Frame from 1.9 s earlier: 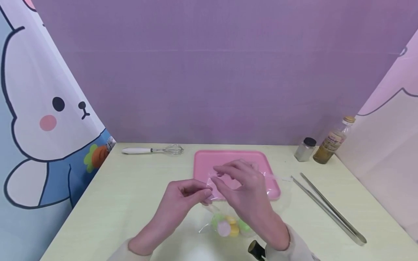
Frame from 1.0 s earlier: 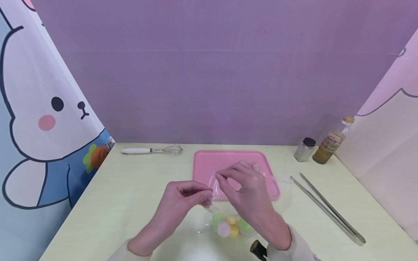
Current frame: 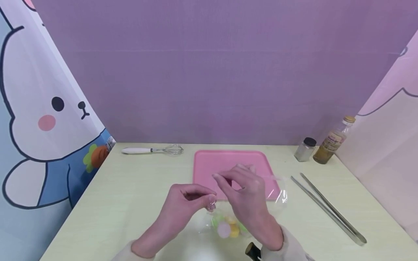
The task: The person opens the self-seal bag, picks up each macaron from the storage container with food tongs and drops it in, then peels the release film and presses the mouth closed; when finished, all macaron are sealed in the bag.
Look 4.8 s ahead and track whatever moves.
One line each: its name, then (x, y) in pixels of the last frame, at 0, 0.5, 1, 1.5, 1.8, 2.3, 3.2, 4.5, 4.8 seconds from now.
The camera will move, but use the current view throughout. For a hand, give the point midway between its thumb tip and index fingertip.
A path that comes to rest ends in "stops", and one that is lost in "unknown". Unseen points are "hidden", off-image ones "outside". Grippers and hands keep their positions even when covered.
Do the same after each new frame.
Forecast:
clear self-seal bag of macarons: (226, 212) (225, 212) (224, 212) (223, 213) (224, 213) (229, 205) (234, 202) (232, 203) (231, 203)
thin translucent release film strip: hidden hidden hidden (217, 181) (217, 181) (225, 168) (268, 149) (307, 152) (321, 146)
left hand: (213, 198) (215, 198) (216, 198) (216, 197) (216, 198) (213, 195) (209, 194) (199, 196) (197, 194)
right hand: (214, 177) (215, 177) (216, 177) (218, 172) (219, 171) (232, 156) (270, 130) (353, 90) (369, 84)

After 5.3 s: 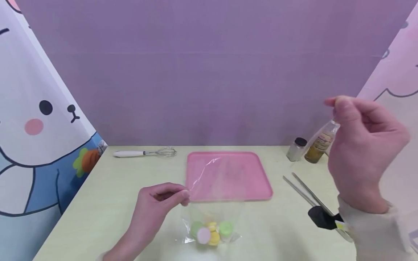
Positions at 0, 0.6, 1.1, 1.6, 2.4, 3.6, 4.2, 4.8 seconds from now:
thin translucent release film strip: (313, 139) (288, 194) (283, 206) (287, 220) (293, 235) stops
left hand: (187, 192) (186, 193) (186, 193) (186, 193) (186, 192) (182, 190) (177, 184) (180, 181)
right hand: (336, 101) (283, 156) (282, 174) (282, 189) (283, 182) (247, 188) (255, 183) (252, 181)

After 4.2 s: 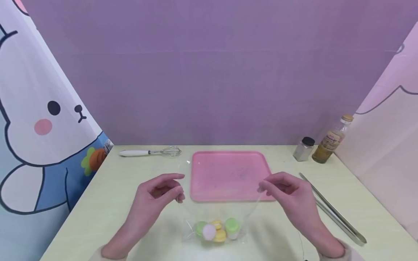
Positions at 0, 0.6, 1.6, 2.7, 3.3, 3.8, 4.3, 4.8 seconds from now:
clear self-seal bag of macarons: (219, 204) (221, 206) (220, 211) (221, 214) stops
left hand: (182, 184) (184, 182) (182, 191) (185, 197) (186, 195) (188, 196) (184, 194) (184, 193)
right hand: (262, 184) (258, 182) (267, 193) (267, 196) (269, 193) (238, 195) (245, 198) (262, 198)

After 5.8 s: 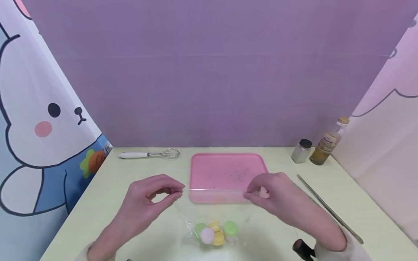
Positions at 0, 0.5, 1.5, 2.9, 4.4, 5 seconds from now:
clear self-seal bag of macarons: (217, 215) (218, 215) (218, 215) (218, 221) (163, 194) (162, 185)
left hand: (181, 193) (181, 192) (200, 199) (189, 224) (133, 196) (133, 186)
right hand: (245, 197) (255, 197) (257, 199) (245, 224) (189, 194) (187, 183)

